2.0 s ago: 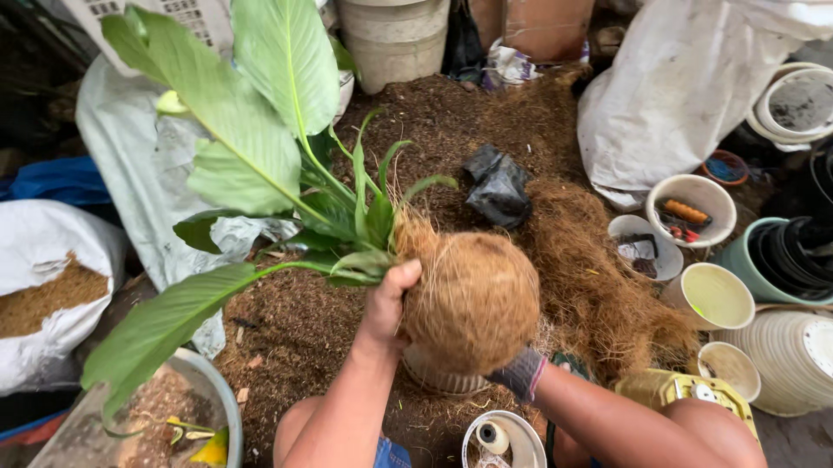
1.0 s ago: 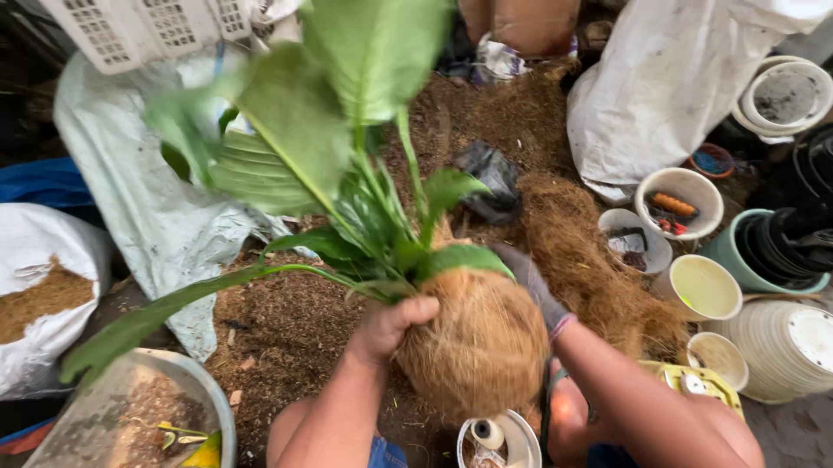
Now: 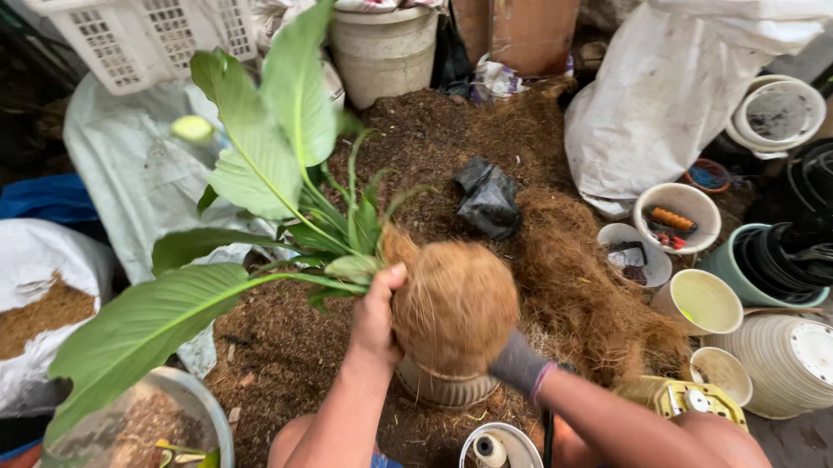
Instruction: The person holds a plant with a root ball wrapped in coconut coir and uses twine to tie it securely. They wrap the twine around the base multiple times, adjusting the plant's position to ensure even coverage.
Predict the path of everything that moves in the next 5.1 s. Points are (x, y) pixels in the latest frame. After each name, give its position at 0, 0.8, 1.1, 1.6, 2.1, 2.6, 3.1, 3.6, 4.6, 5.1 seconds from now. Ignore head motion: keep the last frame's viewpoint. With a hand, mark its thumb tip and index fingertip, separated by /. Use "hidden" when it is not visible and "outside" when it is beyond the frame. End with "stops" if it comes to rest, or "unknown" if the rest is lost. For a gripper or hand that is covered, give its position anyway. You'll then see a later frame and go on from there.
leafy plant with coir-wrapped root ball: (436, 286) (436, 293) (430, 268) (422, 286) (418, 291) (397, 274) (438, 325) (409, 300) (408, 308) (405, 313)
thin white twine: (463, 319) (447, 332) (451, 317) (431, 328) (462, 278) (429, 353) (459, 288) (423, 375) (433, 344) (434, 375)
left hand: (397, 272)/(419, 262) (399, 283)/(426, 255) (399, 262)/(395, 280) (381, 267)/(396, 247) (394, 268)/(400, 270) (360, 250)/(381, 253) (421, 303)/(434, 279) (379, 275)/(395, 251) (384, 281)/(399, 249) (379, 293)/(413, 261)
right hand: (457, 338)/(434, 320) (451, 349)/(444, 332) (469, 389)/(459, 380) (453, 309)/(449, 289) (487, 281)/(477, 273) (438, 388)/(438, 383) (475, 275)/(463, 263) (445, 454)/(436, 434) (456, 386)/(451, 368) (444, 397)/(430, 379)

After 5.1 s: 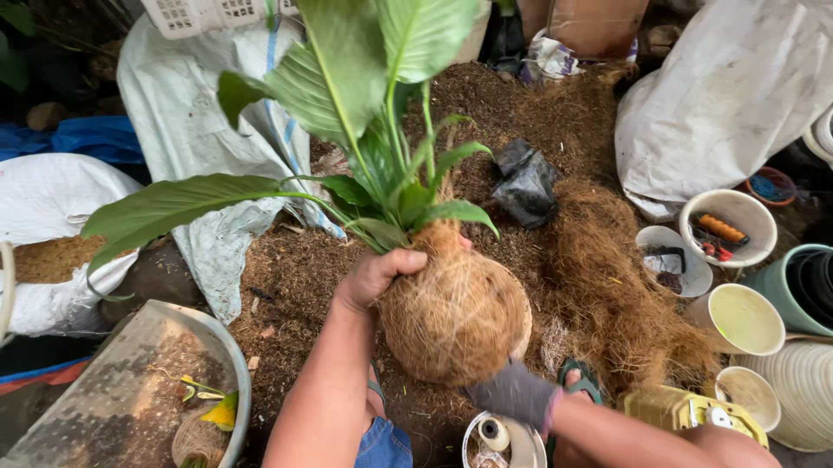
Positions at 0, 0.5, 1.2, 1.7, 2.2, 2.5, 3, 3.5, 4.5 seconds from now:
leafy plant with coir-wrapped root ball: (445, 286) (468, 305) (455, 290) (476, 301) (491, 330) (490, 316) (450, 267) (487, 310) (470, 278)
thin white twine: (456, 351) (492, 271) (485, 275) (505, 259) (520, 265) (496, 282) (455, 331) (505, 293) (484, 324)
left hand: (421, 263)/(459, 235) (453, 286)/(473, 251) (434, 268)/(462, 244) (446, 249)/(460, 287) (475, 309)/(478, 272) (461, 302)/(474, 247) (443, 242)/(438, 213) (470, 291)/(473, 269) (441, 262)/(448, 235)
right hand: (464, 374)/(451, 354) (508, 257)/(513, 239) (504, 288)/(503, 277) (530, 251)/(520, 254) (545, 241)/(538, 236) (501, 275)/(494, 262) (464, 393)/(462, 390) (502, 276)/(500, 255) (474, 349)/(461, 327)

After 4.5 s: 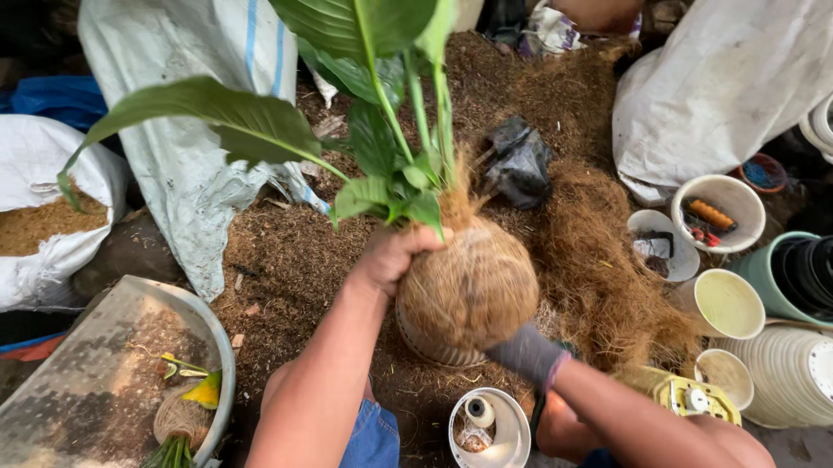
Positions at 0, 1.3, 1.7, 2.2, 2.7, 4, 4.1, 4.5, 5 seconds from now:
leafy plant with coir-wrapped root ball: (463, 260) (466, 292) (453, 244) (484, 309) (451, 247) (499, 317) (498, 315) (465, 236) (500, 304)
thin white twine: (475, 306) (491, 254) (446, 312) (490, 273) (462, 281) (518, 250) (509, 255) (455, 295) (516, 273)
left hand: (434, 243)/(442, 215) (449, 280)/(461, 214) (419, 223)/(452, 192) (460, 290)/(489, 237) (418, 225)/(447, 194) (468, 300)/(487, 282) (465, 301)/(488, 275) (445, 226)/(456, 212) (487, 286)/(497, 263)
right hand: (464, 331)/(452, 309) (509, 234)/(508, 229) (469, 359)/(466, 357) (502, 231)/(498, 225) (482, 344)/(468, 340) (541, 216)/(532, 217) (522, 234)/(516, 235) (461, 351)/(457, 348) (526, 228)/(520, 225)

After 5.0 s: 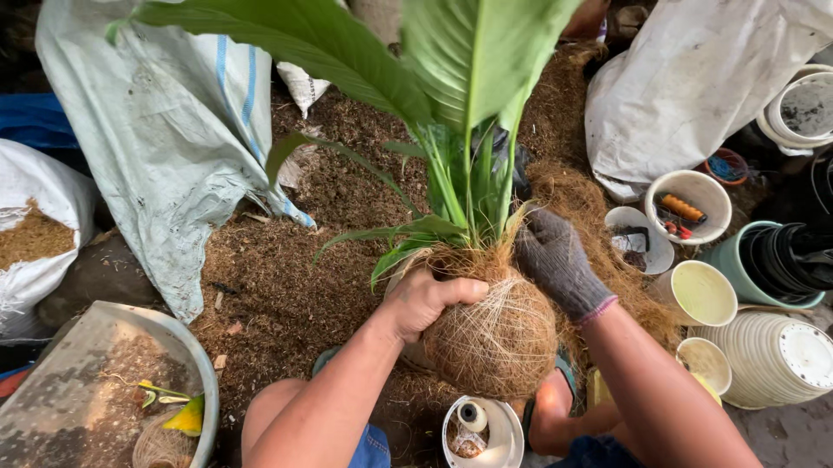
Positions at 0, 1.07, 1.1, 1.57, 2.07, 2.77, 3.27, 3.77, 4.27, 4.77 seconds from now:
leafy plant with coir-wrapped root ball: (489, 309) (478, 272) (471, 266) (472, 295) (460, 251) (490, 302) (469, 293) (484, 289) (479, 296) (486, 286)
thin white twine: (505, 279) (475, 276) (466, 289) (490, 279) (449, 303) (495, 273) (486, 282) (501, 247) (510, 249) (492, 273)
left hand: (476, 292)/(486, 270) (450, 257)/(469, 252) (444, 250)/(464, 247) (470, 275)/(476, 245) (428, 241)/(446, 219) (459, 292)/(482, 247) (451, 284)/(473, 239) (460, 274)/(466, 240) (456, 277)/(465, 243) (456, 287)/(474, 241)
right hand: (513, 234)/(507, 232) (477, 313)/(468, 299) (469, 334)/(458, 322) (509, 270)/(508, 261) (468, 333)/(456, 322) (489, 282)/(480, 263) (502, 308)/(499, 296) (532, 239)/(525, 226) (544, 242)/(533, 240) (504, 257)/(496, 244)

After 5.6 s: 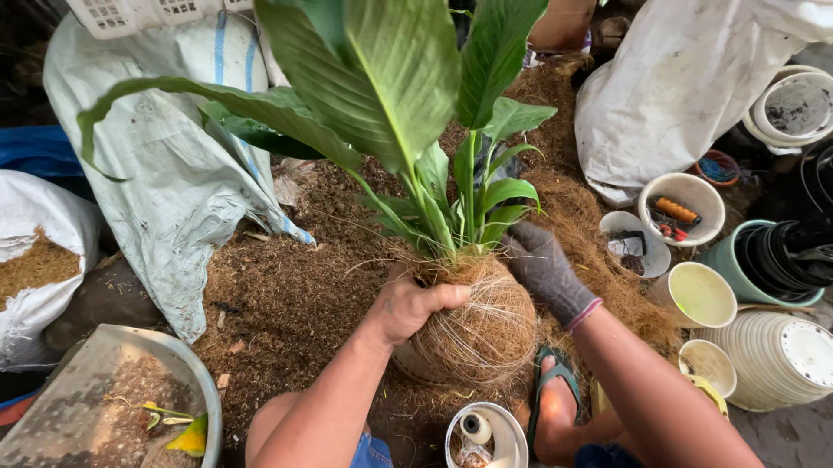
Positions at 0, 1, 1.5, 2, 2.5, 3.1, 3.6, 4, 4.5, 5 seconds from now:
leafy plant with coir-wrapped root ball: (471, 299) (455, 276) (451, 278) (445, 261) (462, 287) (442, 263) (468, 305) (436, 253) (469, 309) (447, 278)
thin white twine: (492, 273) (479, 297) (456, 288) (451, 305) (480, 266) (447, 319) (488, 289) (439, 323) (482, 285) (463, 294)
left hand: (462, 294)/(473, 261) (447, 264)/(448, 243) (447, 256)/(439, 239) (428, 237)/(430, 238) (458, 262)/(452, 249) (432, 246)/(429, 231) (452, 298)/(475, 254) (406, 239)/(420, 204) (443, 302)/(469, 256) (429, 272)/(440, 232)
right hand: (493, 250)/(488, 233) (479, 308)/(469, 297) (470, 312)/(468, 305) (455, 342)/(446, 335) (494, 252)/(493, 243) (451, 380)/(450, 380) (499, 255)/(490, 248) (458, 388)/(457, 376) (488, 263)/(479, 255) (486, 326)/(485, 317)

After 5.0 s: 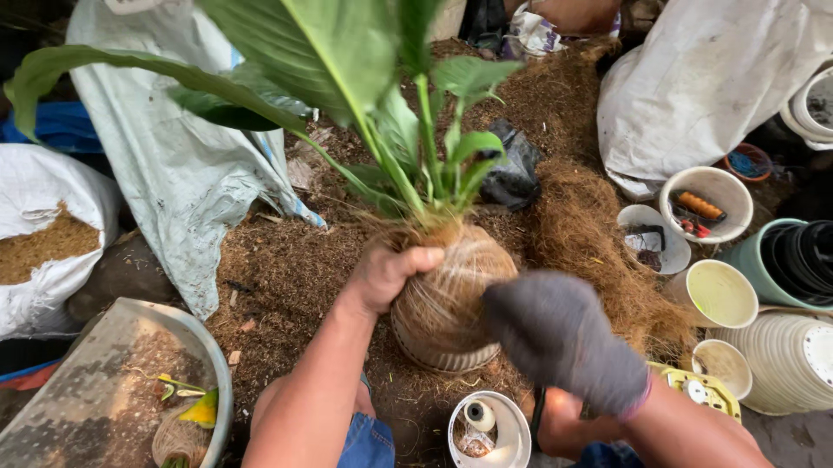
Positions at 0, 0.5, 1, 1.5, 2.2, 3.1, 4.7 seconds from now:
leafy plant with coir-wrapped root ball: (453, 268) (446, 256) (473, 298) (437, 253) (439, 250) (454, 260) (470, 274)
thin white twine: (469, 283) (446, 312) (490, 272) (440, 324) (434, 315) (441, 325) (479, 293)
left hand: (435, 261)/(447, 221) (416, 242)/(441, 211) (451, 281)/(473, 244) (410, 235)/(428, 210) (422, 229)/(431, 217) (435, 250)/(446, 223) (441, 267)/(456, 215)
right hand: (492, 317)/(490, 307) (459, 353)/(448, 351) (503, 249)/(496, 234) (474, 364)/(469, 364) (448, 365)/(448, 366) (455, 389)/(452, 382) (488, 287)/(470, 275)

